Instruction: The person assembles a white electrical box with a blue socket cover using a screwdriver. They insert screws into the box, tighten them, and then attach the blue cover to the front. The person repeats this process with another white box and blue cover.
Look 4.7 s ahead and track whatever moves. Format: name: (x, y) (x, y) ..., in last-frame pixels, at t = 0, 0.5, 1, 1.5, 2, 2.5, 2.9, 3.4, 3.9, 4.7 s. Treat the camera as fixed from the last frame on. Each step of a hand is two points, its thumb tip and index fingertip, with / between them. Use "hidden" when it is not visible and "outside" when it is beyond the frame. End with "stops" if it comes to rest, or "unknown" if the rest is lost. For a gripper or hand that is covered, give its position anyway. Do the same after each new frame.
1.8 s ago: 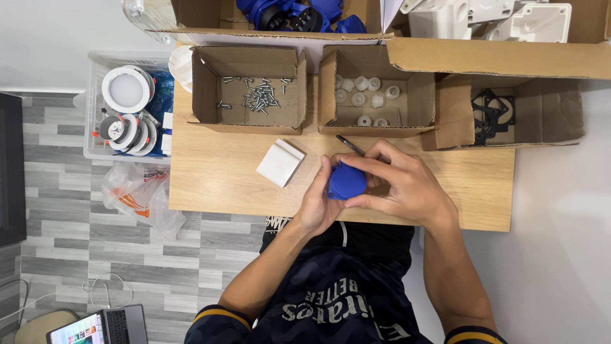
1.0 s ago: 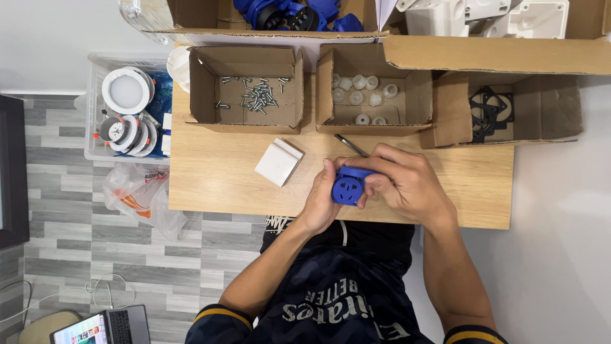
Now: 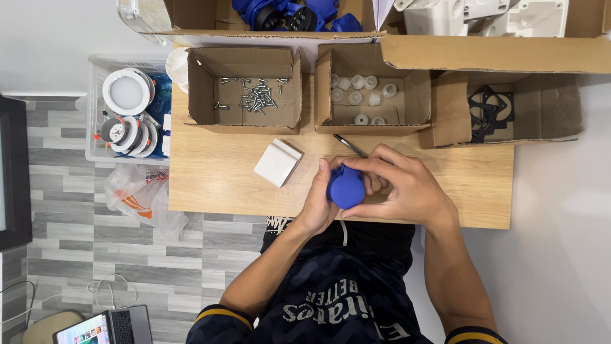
blue socket cover with flip lid: (346, 187) (348, 181) (350, 176) (352, 176) (347, 170) (348, 168) (349, 171) (351, 170) (355, 179) (363, 183)
left hand: (322, 155)/(364, 163) (332, 172)/(358, 157) (347, 178)/(352, 145) (364, 198)/(351, 155) (362, 189)/(339, 136) (358, 187)/(339, 137) (358, 188)/(343, 140) (349, 179)/(345, 160) (336, 172)/(350, 160) (363, 209)/(359, 173)
right hand: (343, 215)/(346, 165) (348, 202)/(345, 156) (349, 194)/(353, 154) (349, 187)/(371, 167) (354, 181)/(359, 156) (357, 179)/(362, 158) (354, 184)/(362, 155) (352, 190)/(365, 159) (351, 191)/(368, 177) (363, 205)/(383, 179)

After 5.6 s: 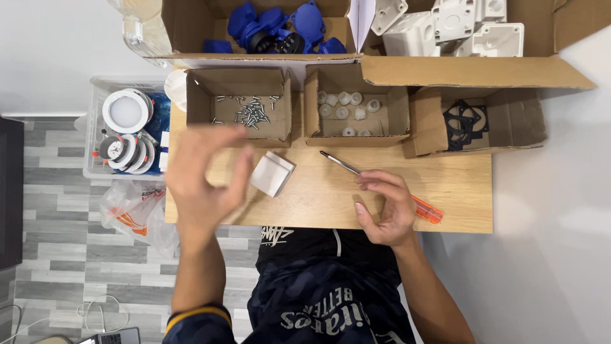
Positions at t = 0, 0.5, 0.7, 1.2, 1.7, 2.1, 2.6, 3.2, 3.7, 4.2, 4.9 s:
white electrical box: (271, 174) (275, 174) (301, 187) (340, 192) (336, 201) (335, 198) (337, 201) (337, 198) (331, 199) (327, 203) (332, 204)
left hand: (248, 145)/(244, 131) (286, 187)/(263, 165) (301, 207)/(286, 172) (339, 215)/(319, 188) (332, 221)/(329, 176) (332, 218)/(328, 185) (339, 209)/(337, 186) (333, 215)/(333, 180) (328, 215)/(325, 170) (333, 233)/(323, 181) (337, 229)/(327, 182)
right hand: (356, 202)/(370, 185) (348, 200)/(352, 191) (342, 209)/(346, 191) (337, 214)/(353, 172) (335, 223)/(338, 192) (346, 213)/(348, 169) (345, 218)/(350, 176) (342, 217)/(353, 180) (340, 210)/(341, 192) (342, 227)/(341, 173) (337, 226)/(340, 179)

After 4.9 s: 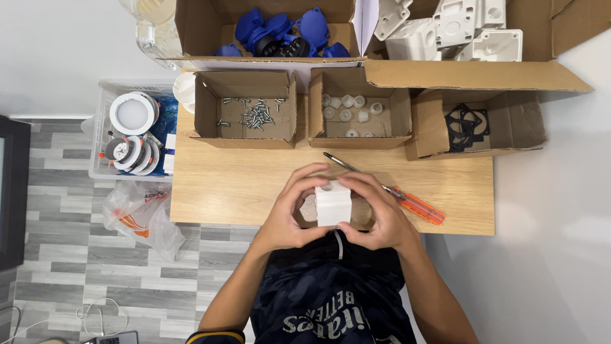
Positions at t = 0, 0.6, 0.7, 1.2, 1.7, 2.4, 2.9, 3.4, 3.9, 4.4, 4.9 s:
white electrical box: (333, 204) (328, 201) (329, 201) (333, 203) (332, 200) (341, 191) (337, 197) (327, 195) (326, 195) (329, 193) (325, 201)
left hand: (338, 228)/(328, 181) (340, 220)/(320, 201) (342, 221)/(322, 203) (344, 214)/(330, 208) (343, 211)/(328, 208) (333, 212)/(330, 205) (326, 217)/(318, 169) (320, 212)/(319, 175) (315, 211)/(322, 177) (321, 221)/(316, 169) (322, 220)/(315, 209)
right hand: (338, 225)/(341, 179) (338, 220)/(337, 181) (338, 220)/(338, 181) (339, 215)/(340, 175) (337, 215)/(342, 179) (337, 212)/(349, 179) (335, 225)/(344, 197) (329, 226)/(335, 195) (331, 219)/(342, 180) (329, 213)/(338, 186) (329, 222)/(336, 173)

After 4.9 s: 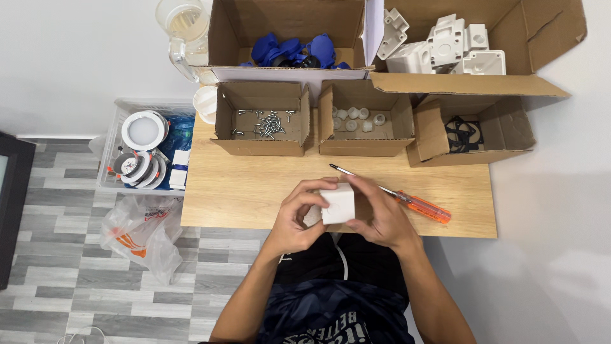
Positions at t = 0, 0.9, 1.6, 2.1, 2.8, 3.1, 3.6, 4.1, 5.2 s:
white electrical box: (337, 204) (333, 197) (339, 200) (343, 185) (486, 35) stops
white box with blue cover attached: hidden hidden hidden hidden hidden hidden (170, 165) (178, 164) (157, 160)
left hand: (335, 221)/(329, 208) (332, 212)/(325, 169) (341, 222)/(323, 208) (335, 204)/(321, 175) (342, 211)/(342, 198) (337, 216)/(340, 207) (230, 206)/(225, 202) (193, 167)/(178, 157) (182, 167)/(146, 147)
right hand: (342, 221)/(348, 175) (341, 224)/(353, 186) (342, 218)/(352, 184) (349, 205)/(362, 176) (521, 44)/(532, 29) (395, 163)/(398, 158) (313, 235)/(311, 224) (299, 234)/(299, 227) (307, 238)/(307, 232)

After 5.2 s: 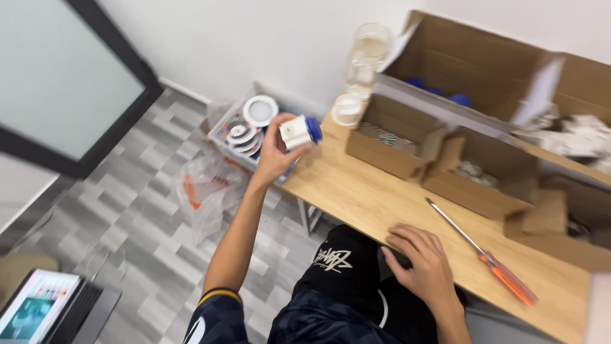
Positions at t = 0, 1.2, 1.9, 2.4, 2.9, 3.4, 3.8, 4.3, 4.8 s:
white box with blue cover attached: (300, 132) (430, 239) (432, 234) stops
small white plastic cap: hidden hidden (428, 231) (428, 232) (431, 232) (434, 232) (432, 232) (449, 223) (467, 214)
left hand: (310, 146)/(294, 120) (424, 260)/(428, 220) stops
right hand: (383, 248)/(388, 242) (424, 236)/(422, 233) (426, 235)/(425, 224) (422, 237)/(424, 228) (440, 240)/(423, 236) (428, 242)/(422, 227) (424, 243)/(421, 228) (426, 238)/(421, 231) (461, 222)/(463, 205)

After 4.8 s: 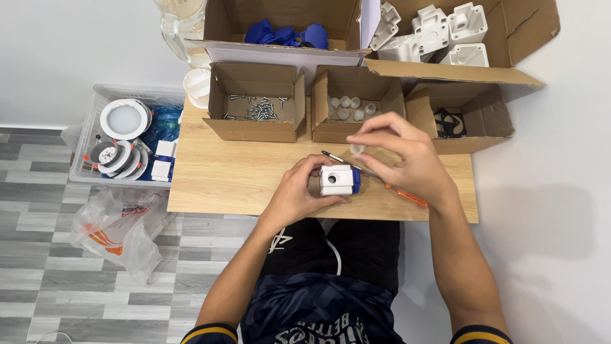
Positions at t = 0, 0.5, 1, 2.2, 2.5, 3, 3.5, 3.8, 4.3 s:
small white plastic cap: (357, 147) (358, 98) hidden hidden hidden hidden hidden hidden hidden
orange-handled screwdriver: (375, 177) (375, 177) (375, 177) (420, 219) (414, 214) (413, 213) (411, 214) (410, 215) (408, 208)
left hand: (342, 202)/(332, 164) (345, 201)/(333, 165) (341, 204)/(339, 169) (344, 203)/(347, 179) stops
right hand: (356, 157)/(350, 140) (369, 113)/(372, 80) (406, 197)/(419, 175) (461, 233)/(465, 231) (457, 230)/(461, 228) (456, 226)/(460, 226) (459, 218)/(442, 231) (449, 220)/(438, 228) (440, 229)/(443, 206)

